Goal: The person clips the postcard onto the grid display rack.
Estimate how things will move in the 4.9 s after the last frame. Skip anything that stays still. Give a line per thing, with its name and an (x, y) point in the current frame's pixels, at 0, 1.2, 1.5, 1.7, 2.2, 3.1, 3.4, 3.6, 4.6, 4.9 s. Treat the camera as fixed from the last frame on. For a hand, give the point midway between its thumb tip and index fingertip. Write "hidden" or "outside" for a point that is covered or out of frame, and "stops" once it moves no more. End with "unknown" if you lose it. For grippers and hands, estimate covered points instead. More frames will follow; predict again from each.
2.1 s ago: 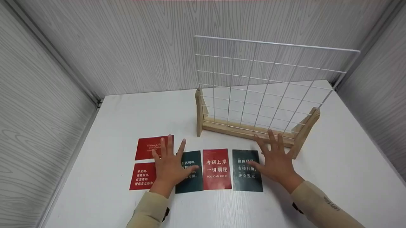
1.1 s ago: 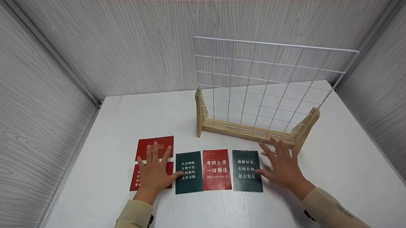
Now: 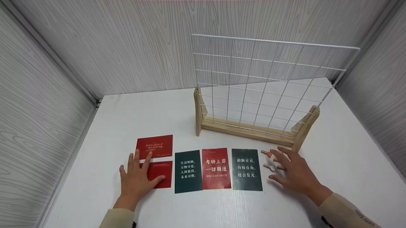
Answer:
wooden clip with green heart: hidden (284, 169) (284, 169) (284, 169) (284, 169) (281, 167) (279, 161) (279, 159) (271, 148) (269, 146)
left hand: (153, 163) (141, 165) (138, 165) (136, 164) (134, 165) (134, 166) (135, 166) (135, 165) (131, 162) (130, 159)
right hand: (267, 160) (278, 166) (282, 166) (282, 166) (283, 166) (281, 164) (277, 159) (276, 156) (270, 146) (267, 144)

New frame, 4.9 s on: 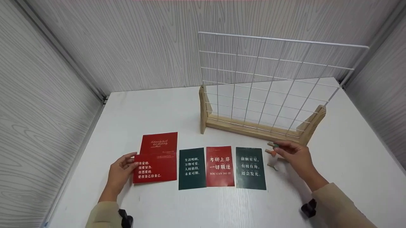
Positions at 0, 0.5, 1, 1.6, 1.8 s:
red postcard with Chinese text: (155, 168) (155, 159) (161, 148) (174, 137) (177, 133)
wooden clip with green heart: (273, 145) (272, 142) (275, 137) (272, 130) (270, 125)
left hand: (135, 155) (134, 145) (140, 135) (153, 123) (156, 118)
right hand: (271, 143) (271, 139) (273, 133) (271, 127) (269, 123)

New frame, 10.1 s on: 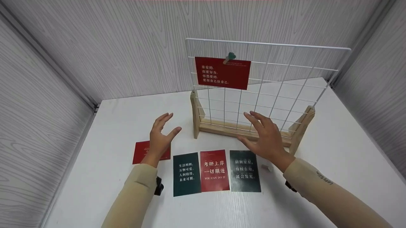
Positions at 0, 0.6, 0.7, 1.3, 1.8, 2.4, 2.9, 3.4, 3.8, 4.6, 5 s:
left hand: (174, 118) (163, 127) (161, 128) (149, 136) (145, 140) (141, 143) (139, 145) (137, 148) (135, 149) (136, 150) (133, 147)
right hand: (239, 123) (249, 133) (250, 135) (259, 146) (261, 155) (264, 163) (264, 164) (264, 164) (263, 165) (264, 163) (263, 159)

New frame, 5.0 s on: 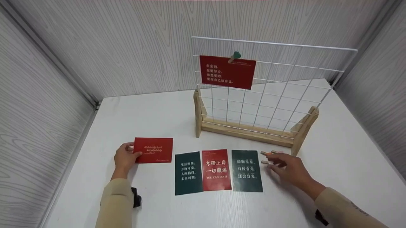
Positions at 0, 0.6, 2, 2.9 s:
red postcard with cursive English text: (153, 150) (148, 142) (174, 116) (205, 111)
wooden clip with white heart: (267, 163) (266, 152) (269, 121) (276, 106)
left hand: (134, 145) (128, 136) (152, 111) (182, 103)
right hand: (265, 159) (264, 149) (269, 117) (277, 104)

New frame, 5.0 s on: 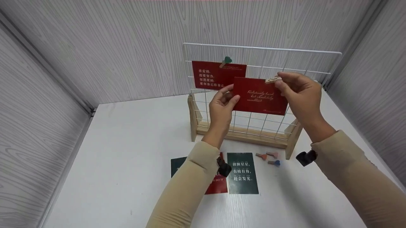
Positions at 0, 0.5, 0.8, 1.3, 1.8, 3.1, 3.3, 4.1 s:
red postcard with cursive English text: (261, 96) (268, 91) (272, 89) (276, 86) (276, 85) stops
wooden clip with white heart: (273, 80) (275, 70) (273, 68) (270, 66) (267, 65) stops
left hand: (234, 88) (242, 83) (245, 81) (249, 78) (249, 77) (248, 80) (248, 82) (240, 97)
right hand: (274, 76) (276, 65) (274, 63) (271, 60) (267, 58) (267, 60) (269, 63) (269, 86)

